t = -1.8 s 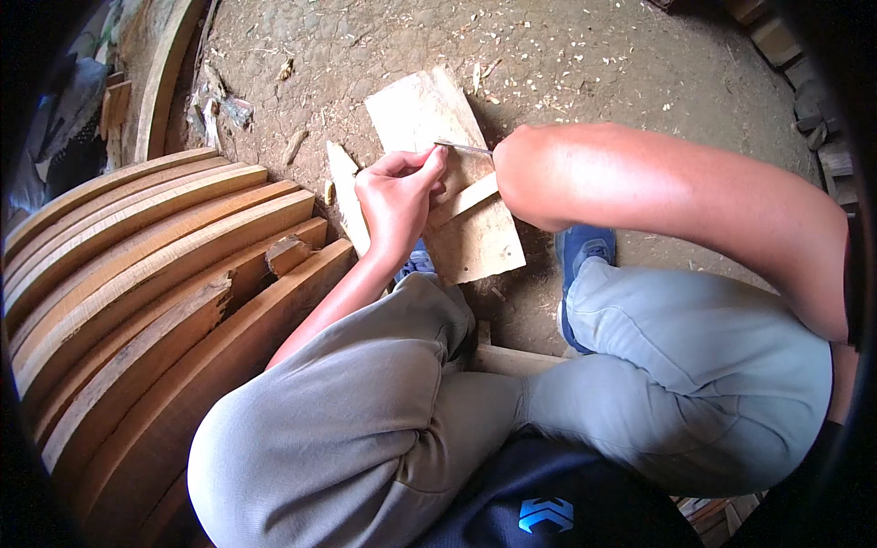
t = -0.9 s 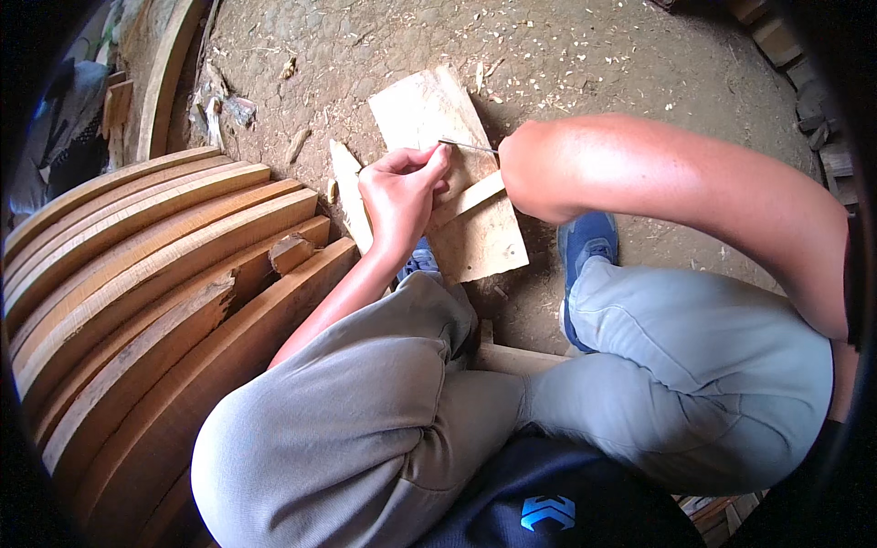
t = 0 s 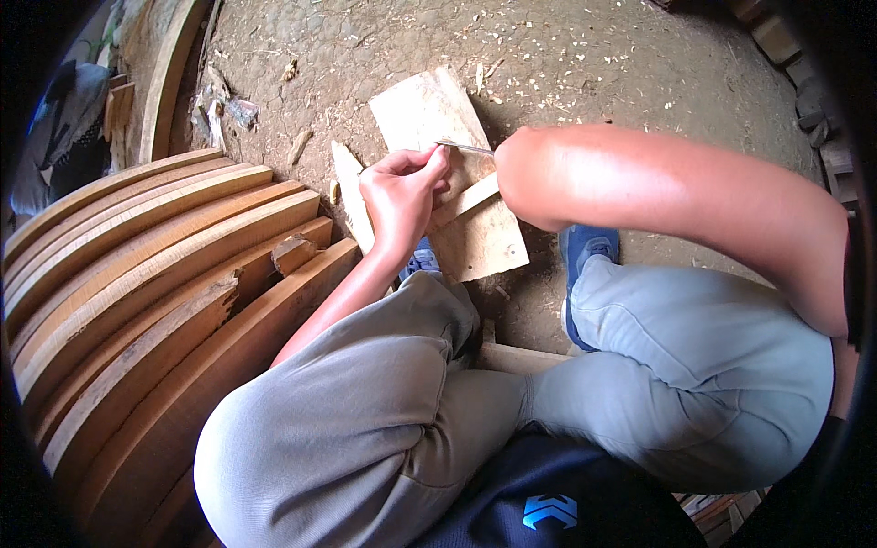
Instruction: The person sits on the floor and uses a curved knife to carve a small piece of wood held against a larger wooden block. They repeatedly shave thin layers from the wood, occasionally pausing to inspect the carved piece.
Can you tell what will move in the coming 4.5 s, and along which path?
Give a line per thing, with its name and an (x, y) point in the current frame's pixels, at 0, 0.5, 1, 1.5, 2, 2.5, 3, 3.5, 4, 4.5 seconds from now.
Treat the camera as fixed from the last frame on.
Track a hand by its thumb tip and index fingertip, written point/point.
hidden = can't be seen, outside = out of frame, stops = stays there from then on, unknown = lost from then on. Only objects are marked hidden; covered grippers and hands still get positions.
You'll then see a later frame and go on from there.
curved knife with wooden handle: (485, 152) (483, 147) (484, 151) (484, 147) (457, 94) (449, 119) (437, 123) stops
small carved wood piece: (445, 147) (444, 145) (445, 145) (444, 144) (436, 146) (422, 134) (460, 200) (508, 236) (500, 240) (524, 385)
left hand: (443, 150)/(439, 156) (443, 150)/(440, 155) (443, 150)/(440, 157) (442, 148)/(439, 155) (423, 164)/(417, 160) (410, 156)/(403, 147) (367, 156)/(393, 160) (327, 158)/(375, 163) (335, 163)/(386, 167) (336, 163)/(387, 166)
right hand: (562, 201)/(556, 193) (569, 211)/(559, 196) (573, 207)/(558, 198) (551, 211)/(546, 189) (476, 108)/(486, 87) (456, 109)/(446, 83) (481, 189)/(453, 187) (540, 242)/(486, 215) (528, 252)/(494, 197) (539, 423)/(491, 358)

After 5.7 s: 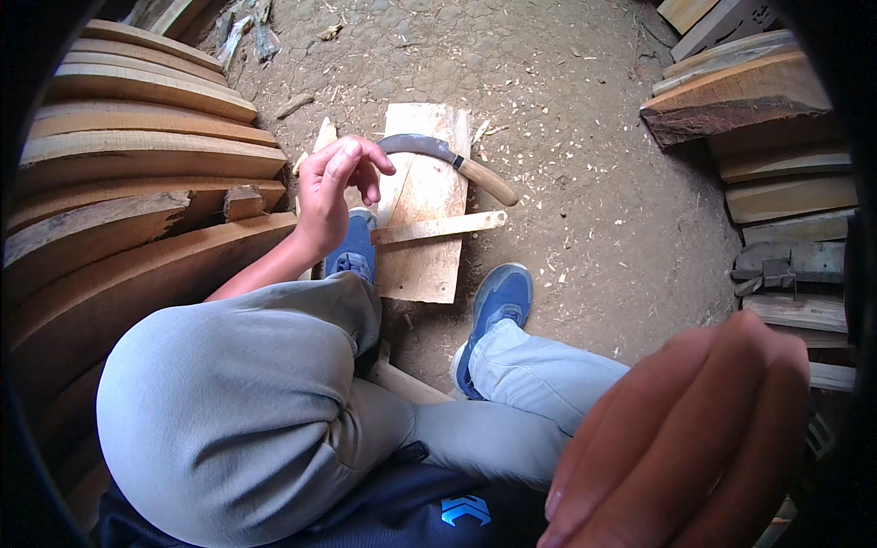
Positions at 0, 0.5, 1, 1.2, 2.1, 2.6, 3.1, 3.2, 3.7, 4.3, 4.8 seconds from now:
small carved wood piece: hidden hidden (529, 195) (525, 201) (486, 199) (378, 146) (327, 125) (327, 126) (321, 121) (330, 113) (332, 112)
right hand: outside (679, 536)/(645, 530) (551, 208)/(517, 160) (541, 224)/(510, 167) (494, 209)/(473, 176) (479, 201)/(473, 161) (509, 210)/(498, 180) (510, 209)/(498, 181) (508, 195)/(498, 170) (509, 201)/(497, 181) (501, 186)/(500, 165)

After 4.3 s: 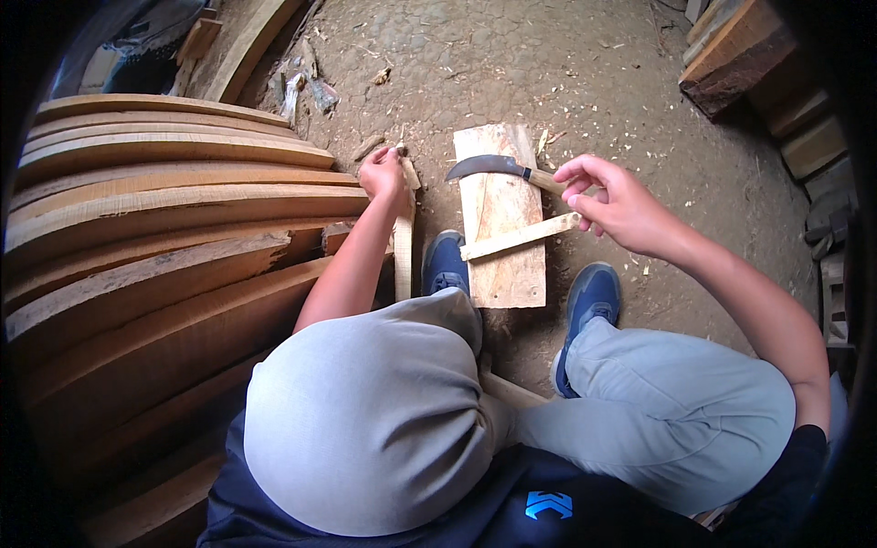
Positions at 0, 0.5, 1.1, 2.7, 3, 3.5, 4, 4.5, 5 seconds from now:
curved knife with wooden handle: (518, 170) (518, 170) (557, 148) (585, 132) (555, 177) (570, 171) (573, 165) (584, 160) (582, 174)
narrow wooden stick with notched end: (521, 236) (521, 236) (521, 236) (521, 236) (521, 236) (521, 236) (521, 236) (517, 211) (514, 213)
left hand: (390, 151)/(387, 152) (406, 139)/(392, 136) (480, 204)/(473, 220) (498, 269)/(490, 247) (502, 262)/(498, 238) (500, 259)/(500, 236) (503, 247)/(497, 224) (493, 230)/(489, 216) (496, 232)/(488, 205)
right hand: (576, 201)/(562, 185) (567, 189)/(562, 170) (567, 166)/(575, 164) (584, 156)/(593, 159) (576, 168)/(583, 167) (589, 169)/(594, 172) (596, 169)/(599, 166) (597, 167)/(600, 161) (592, 189)/(601, 184)

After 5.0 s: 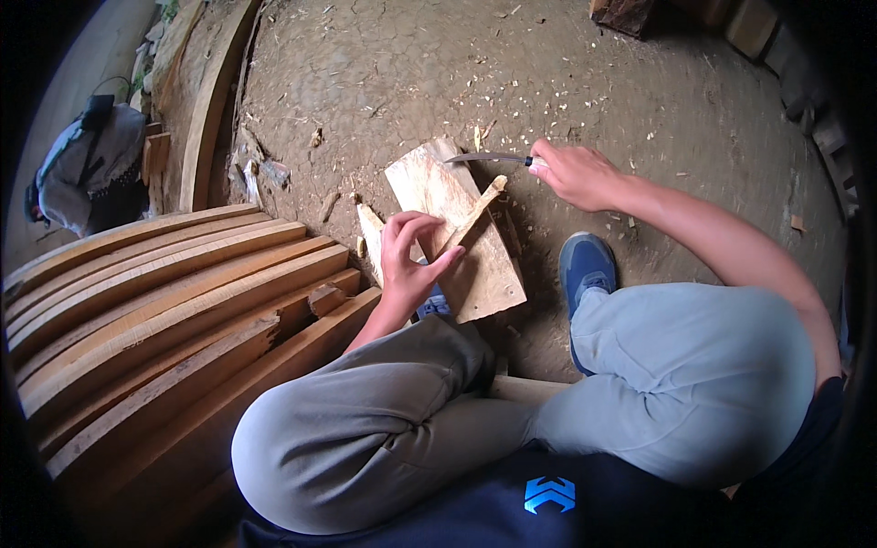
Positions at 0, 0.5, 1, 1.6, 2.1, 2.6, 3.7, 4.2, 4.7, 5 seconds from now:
curved knife with wooden handle: (517, 159) (513, 166) (500, 158) (493, 155) (505, 166) (490, 159) (483, 142) (495, 161) (502, 173) (493, 169)
left hand: (456, 247)/(439, 225) (438, 217)/(421, 203) (438, 221)/(420, 208) (438, 220)/(420, 206) (437, 221)/(419, 207) (436, 221)/(418, 208) stops
right hand: (535, 167)/(546, 157) (529, 177)/(533, 168) (519, 171)/(516, 159) (511, 169)/(509, 157) (521, 178)/(517, 165) (510, 173)/(507, 162) (499, 156)/(497, 146) (509, 172)/(506, 161) (518, 188)/(516, 178) (512, 186)/(506, 174)

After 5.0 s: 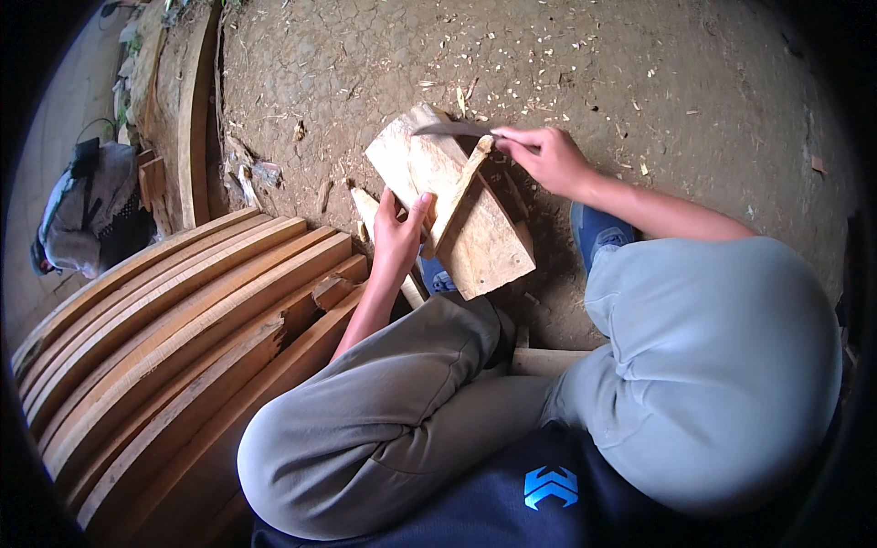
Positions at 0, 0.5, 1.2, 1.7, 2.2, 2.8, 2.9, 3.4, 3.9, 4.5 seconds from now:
curved knife with wooden handle: (482, 130) (489, 137) (459, 119) (501, 132) (496, 141) (482, 127) (488, 135) (487, 135) (481, 134) (461, 108)
right hand: (505, 145)/(498, 133) (511, 148)/(502, 136) (469, 135)/(464, 125) (518, 142)/(509, 135) (515, 152)/(506, 143) (499, 138)/(495, 126) (507, 149)/(504, 141) (500, 143)/(496, 131) (497, 144)/(490, 132) (480, 117)/(477, 107)

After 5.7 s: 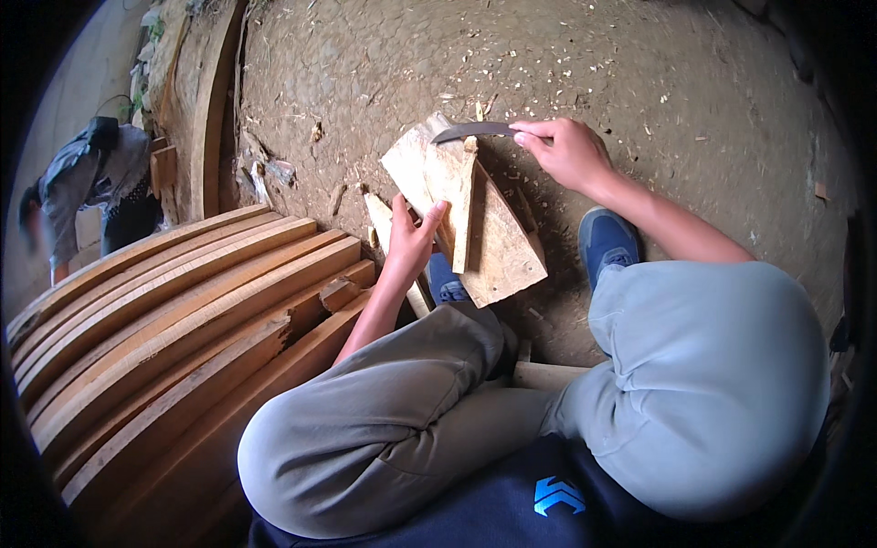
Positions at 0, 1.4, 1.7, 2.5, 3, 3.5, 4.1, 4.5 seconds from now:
curved knife with wooden handle: (503, 129) (498, 128) (506, 130) (473, 114) (490, 125) (478, 121) stops
right hand: (518, 135)/(514, 126) (515, 139)/(512, 124) (522, 139)/(518, 126) (488, 122)/(484, 110) (511, 137)/(507, 125) (497, 128)/(492, 117) (494, 129)/(489, 119) (504, 134)/(499, 122)

